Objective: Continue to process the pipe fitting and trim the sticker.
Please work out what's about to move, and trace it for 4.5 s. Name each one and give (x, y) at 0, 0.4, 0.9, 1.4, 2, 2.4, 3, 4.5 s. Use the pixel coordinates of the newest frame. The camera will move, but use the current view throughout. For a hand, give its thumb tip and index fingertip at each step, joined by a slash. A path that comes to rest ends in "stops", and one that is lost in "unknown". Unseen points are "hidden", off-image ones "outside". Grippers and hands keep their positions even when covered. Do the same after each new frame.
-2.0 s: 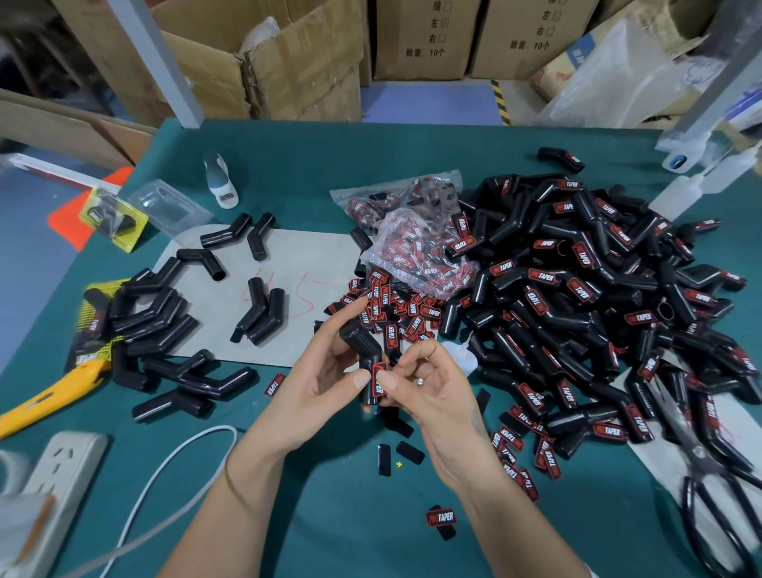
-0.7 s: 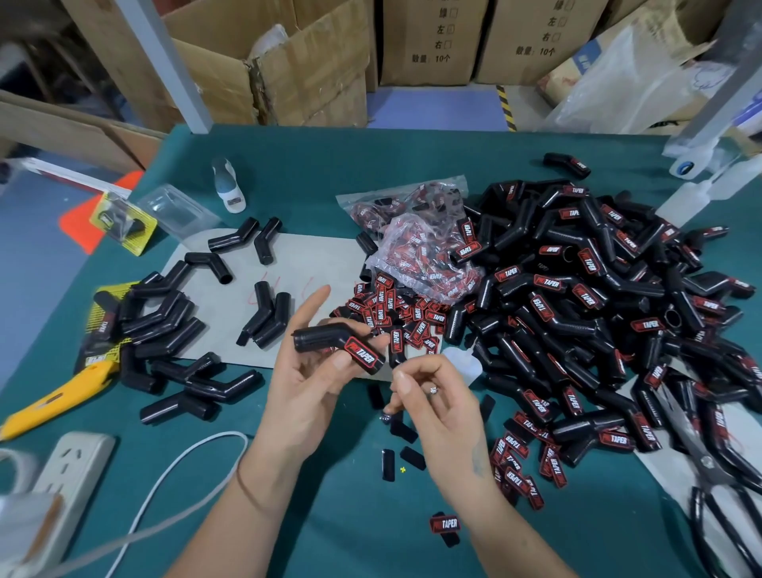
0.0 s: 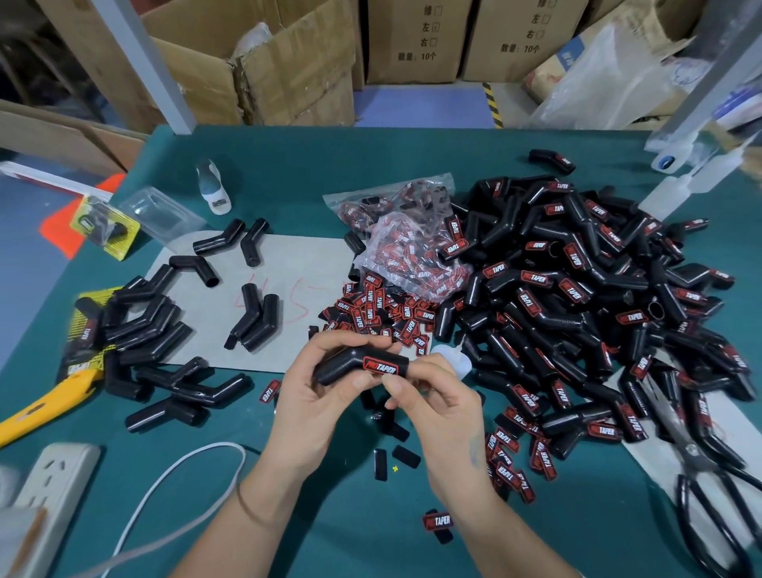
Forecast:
left hand: (364, 359)/(361, 335) (360, 355)/(359, 337) (359, 358)/(357, 337) (371, 362)/(360, 342) (368, 365)/(360, 344) (371, 371)/(367, 344) (369, 372)/(375, 349) (371, 370)/(386, 366)
right hand: (388, 381)/(385, 374) (387, 377)/(385, 377) (391, 373)/(378, 367) (387, 380)/(381, 386) (389, 381)/(382, 386) (379, 383)/(370, 373) (386, 376)/(371, 373) (395, 369)/(389, 401)

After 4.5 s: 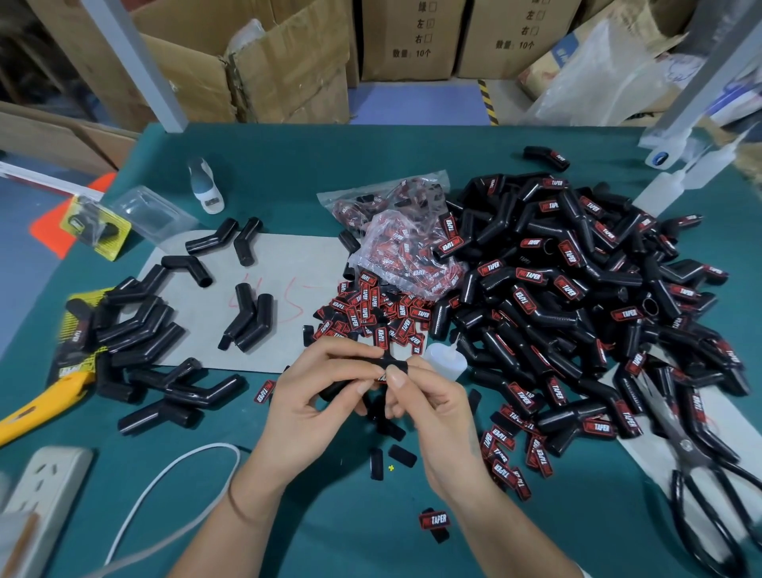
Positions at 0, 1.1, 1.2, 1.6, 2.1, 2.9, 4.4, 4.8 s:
left hand: (365, 369)/(380, 365) (365, 373)/(372, 362) (365, 374)/(371, 360) (365, 371)/(371, 356) (364, 372)/(372, 361) (365, 370)/(370, 359) (363, 366)/(366, 357) (355, 362)/(360, 349)
right hand: (389, 368)/(384, 400) (394, 369)/(391, 410) (394, 368)/(391, 410) (404, 364)/(389, 406) stops

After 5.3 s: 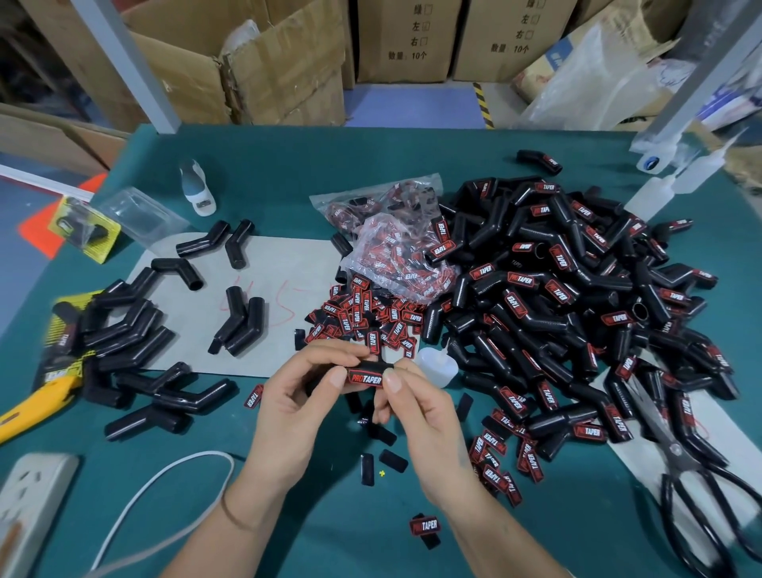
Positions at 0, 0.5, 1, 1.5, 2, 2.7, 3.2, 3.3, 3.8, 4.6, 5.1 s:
left hand: (338, 360)/(349, 355) (344, 368)/(354, 362) (343, 373)/(355, 369) (359, 381)/(365, 373) (360, 381)/(365, 368) (360, 381)/(367, 368) (361, 381)/(368, 363) (361, 381)/(368, 363) (362, 379)/(371, 354) (358, 383)/(365, 369) (359, 379)/(363, 367)
right hand: (388, 366)/(374, 407) (368, 385)/(356, 379) (364, 387)/(354, 383) (372, 394)/(362, 403) (371, 395)/(364, 407) (376, 391)/(370, 402) (375, 391)/(368, 403) (375, 390)/(370, 404) (374, 390)/(369, 408) (374, 392)/(367, 408) (371, 399)/(373, 419)

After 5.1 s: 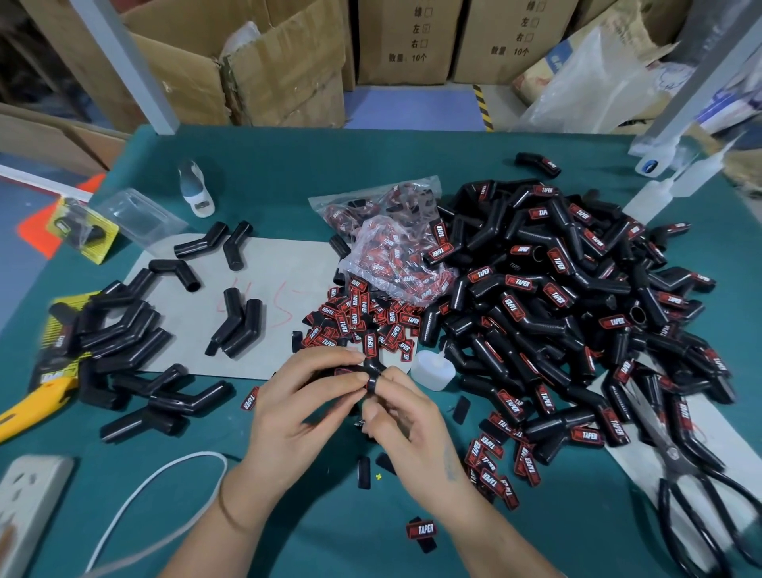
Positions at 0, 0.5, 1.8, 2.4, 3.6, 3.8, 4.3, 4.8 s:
left hand: (357, 381)/(361, 369) (352, 378)/(363, 368) (359, 383)/(355, 354) (360, 388)/(348, 355) (345, 378)/(362, 362) (343, 379)/(360, 369) (338, 384)/(358, 371) (338, 384)/(359, 371)
right hand: (368, 401)/(370, 421) (375, 379)/(359, 393) (368, 389)/(351, 382) (380, 382)/(361, 379) (372, 384)/(363, 414) (371, 382)/(355, 404) (370, 385)/(358, 405) (370, 387)/(358, 411)

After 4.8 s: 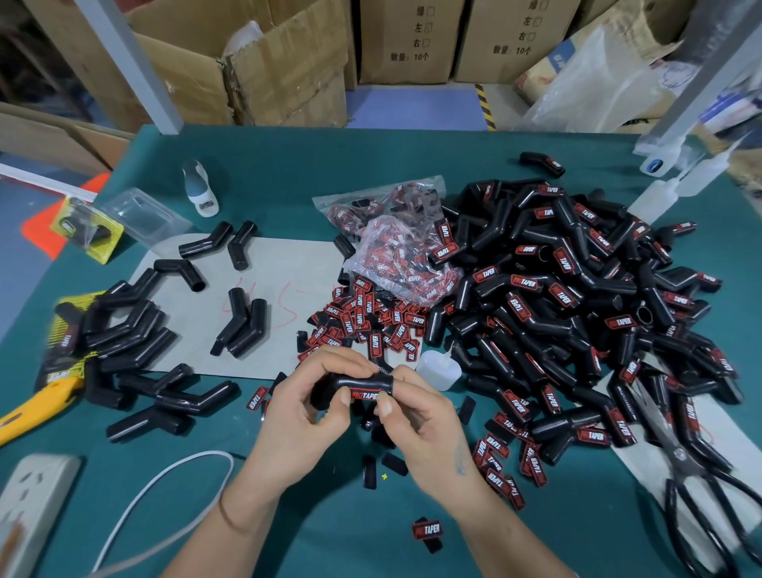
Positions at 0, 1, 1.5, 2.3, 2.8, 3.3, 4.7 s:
left hand: (344, 385)/(365, 372) (347, 386)/(367, 372) (345, 389)/(368, 371) (343, 385)/(366, 369) (346, 386)/(365, 371) (348, 394)/(367, 368) (363, 385)/(371, 372)
right hand: (376, 389)/(365, 412) (379, 392)/(381, 422) (379, 392)/(381, 422) (373, 391)/(353, 404) (375, 388)/(360, 404) (376, 390)/(361, 411) (375, 390)/(369, 420)

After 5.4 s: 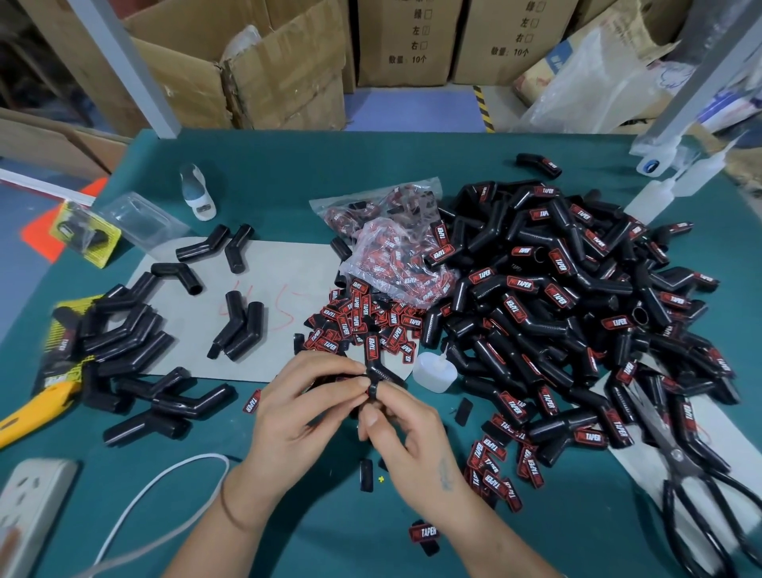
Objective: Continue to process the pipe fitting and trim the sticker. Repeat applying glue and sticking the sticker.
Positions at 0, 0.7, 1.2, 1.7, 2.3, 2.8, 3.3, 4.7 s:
black angled pipe fitting with red sticker: (351, 381) (357, 385) (371, 398) (549, 286) hidden hidden hidden hidden
black angled pipe fitting: (250, 333) (250, 333) (250, 333) (251, 328) (347, 345) (336, 364) (336, 352) (324, 366)
white plastic glue bottle: (435, 372) (435, 372) (435, 372) (435, 372) (435, 372) (448, 357) (468, 372) (463, 385)
left hand: (357, 385)/(363, 377) (350, 380)/(365, 368) (331, 397)/(342, 335) (250, 336)/(239, 320) (329, 356)/(342, 332) (345, 376)/(334, 311) (331, 364)/(337, 319) (330, 369)/(339, 343)
right hand: (369, 404)/(367, 427) (374, 402)/(366, 424) (411, 399)/(400, 398) (585, 295)/(593, 300) (419, 387)/(431, 354) (444, 366)/(445, 333) (459, 383)/(479, 349) (453, 392)/(471, 359)

